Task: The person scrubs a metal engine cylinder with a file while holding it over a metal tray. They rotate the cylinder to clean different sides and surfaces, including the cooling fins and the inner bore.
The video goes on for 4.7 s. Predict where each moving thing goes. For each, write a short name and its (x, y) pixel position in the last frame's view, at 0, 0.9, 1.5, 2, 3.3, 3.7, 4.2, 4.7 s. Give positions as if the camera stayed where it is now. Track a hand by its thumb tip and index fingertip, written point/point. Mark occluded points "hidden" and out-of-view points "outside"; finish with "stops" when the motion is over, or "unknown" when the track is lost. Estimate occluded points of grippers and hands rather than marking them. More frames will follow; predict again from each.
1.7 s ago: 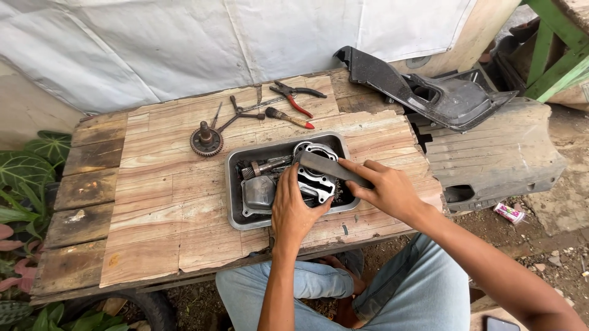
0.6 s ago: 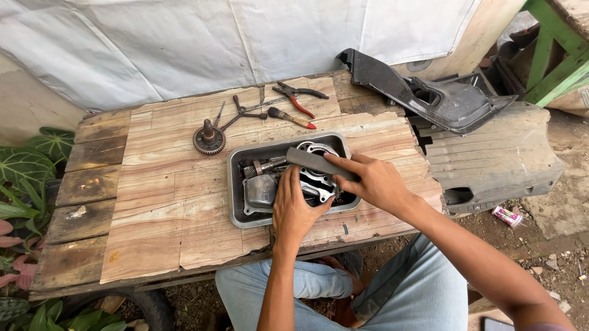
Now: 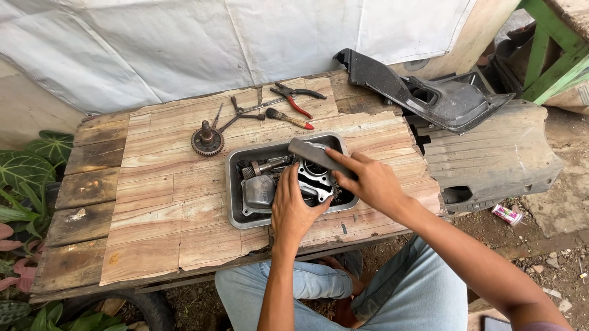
long flat gray wire brush (file): (325, 160) (327, 161) (331, 167) (315, 163) (318, 144) (316, 145) (321, 146) (323, 174)
left hand: (331, 200)/(297, 165) (332, 201)/(296, 166) (333, 201)/(297, 166) (332, 200)/(297, 167) (331, 205)/(296, 169) (334, 204)/(295, 167) (290, 183)/(294, 167) (298, 187)/(299, 170)
right hand: (335, 173)/(327, 154) (338, 179)/(334, 156) (341, 182)/(338, 160) (327, 176)/(321, 154) (323, 172)/(323, 158) (321, 170)/(320, 154) (323, 169)/(324, 153) (327, 177)/(326, 162)

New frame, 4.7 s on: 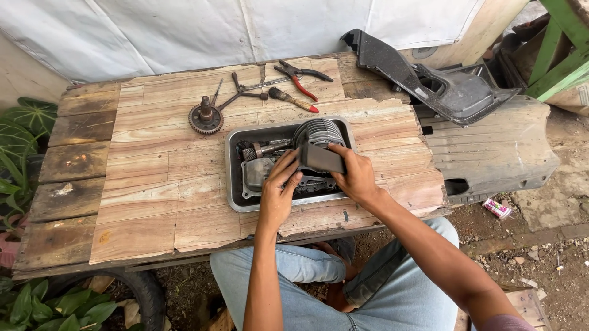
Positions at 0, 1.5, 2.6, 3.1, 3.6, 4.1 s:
finned metal engine cylinder: (316, 150) (316, 161) (316, 161) (315, 163) (318, 159) (317, 157)
long flat gray wire brush (file): (326, 160) (337, 186) (339, 155) (335, 145) (331, 167) (330, 159)
left hand: (302, 173)/(304, 155) (305, 181)/(288, 145) (315, 181)/(294, 144) (327, 185)/(281, 145) (328, 184)/(292, 147) (326, 182)/(291, 146)
right hand: (329, 163)/(330, 148) (328, 185)/(329, 165) (354, 192)/(352, 157) (348, 172)/(344, 146) (344, 196)/(339, 164) (342, 186)/(339, 156)

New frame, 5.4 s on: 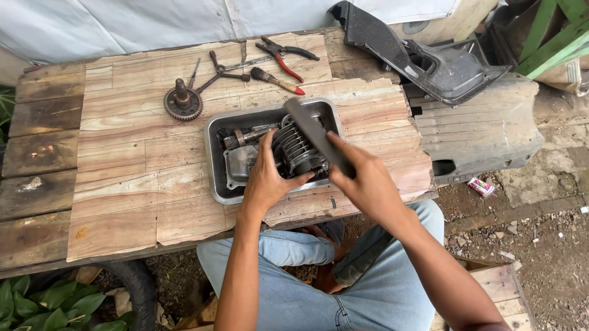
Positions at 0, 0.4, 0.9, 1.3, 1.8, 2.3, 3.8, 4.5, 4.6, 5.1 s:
long flat gray wire brush (file): (319, 138) (308, 138) (302, 125) (313, 148) (327, 165) (321, 155) (311, 126) (315, 114) (310, 110) (308, 127)
left hand: (315, 176)/(277, 130) (310, 175)/(273, 129) (306, 176)/(271, 130) (306, 177)/(274, 131) (308, 175)/(273, 132) (307, 173)/(271, 131) (303, 180)/(275, 122) stops
right hand: (329, 169)/(327, 137) (321, 170)/(316, 136) (317, 155)/(311, 122) (325, 176)/(319, 144) (338, 196)/(335, 163) (334, 189)/(330, 155) (317, 158)/(320, 121) (333, 135)/(329, 111) (330, 128)/(324, 105) (321, 129)/(328, 108)

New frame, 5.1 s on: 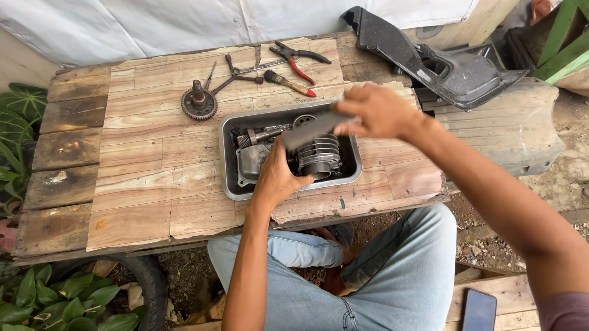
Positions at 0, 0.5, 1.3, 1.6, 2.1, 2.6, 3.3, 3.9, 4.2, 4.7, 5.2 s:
long flat gray wire brush (file): (319, 127) (321, 121) (325, 125) (328, 101) (320, 139) (329, 115) (327, 110) (328, 107) (329, 124) (306, 144) (322, 141)
right hand: (332, 128)/(340, 108) (329, 100)/(350, 103) (329, 107)/(340, 101) (332, 89)/(352, 85) (325, 122)/(338, 123) (335, 101)/(351, 100) (336, 97)/(358, 99) (335, 92)/(358, 90) (337, 111)/(356, 110) (310, 126)/(334, 116) (327, 124)/(345, 120)

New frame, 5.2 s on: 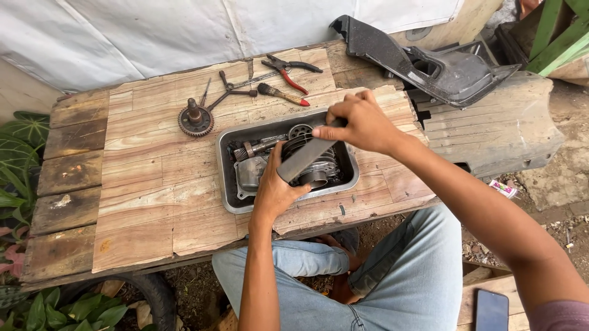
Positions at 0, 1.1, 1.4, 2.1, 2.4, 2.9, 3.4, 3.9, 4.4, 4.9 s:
long flat gray wire brush (file): (311, 152) (314, 119) (311, 138) (319, 141) (301, 147) (311, 143) (296, 133) (306, 134) (307, 152) (323, 115)
right hand: (315, 136)/(333, 130) (312, 109)/(339, 87) (312, 128)/(335, 109) (325, 127)/(351, 119) (306, 131)/(332, 126) (318, 128)/(340, 127) (306, 118)/(327, 120) (311, 118)/(324, 118) (310, 139)/(324, 130) (319, 117)/(335, 112)

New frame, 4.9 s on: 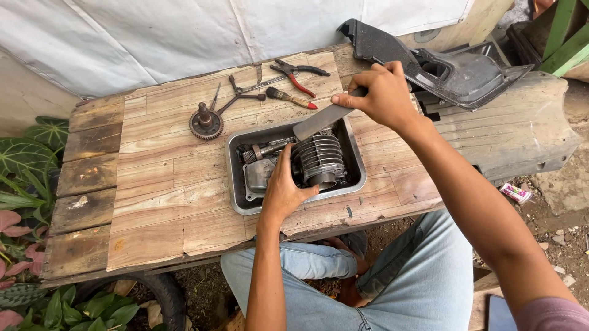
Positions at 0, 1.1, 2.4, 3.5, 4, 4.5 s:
long flat gray wire brush (file): (329, 116) (324, 118) (317, 136) (301, 141) (292, 148) (328, 135)
left hand: (321, 187)/(293, 141) (318, 187)/(293, 142) (320, 187)/(295, 144) (324, 188)/(293, 158) (322, 188)/(292, 152) (320, 187)/(291, 146)
right hand: (324, 118)/(340, 112) (330, 107)/(353, 109) (324, 123)/(347, 127) (307, 128)/(333, 130) (298, 134)/(321, 130) (336, 124)/(357, 128)

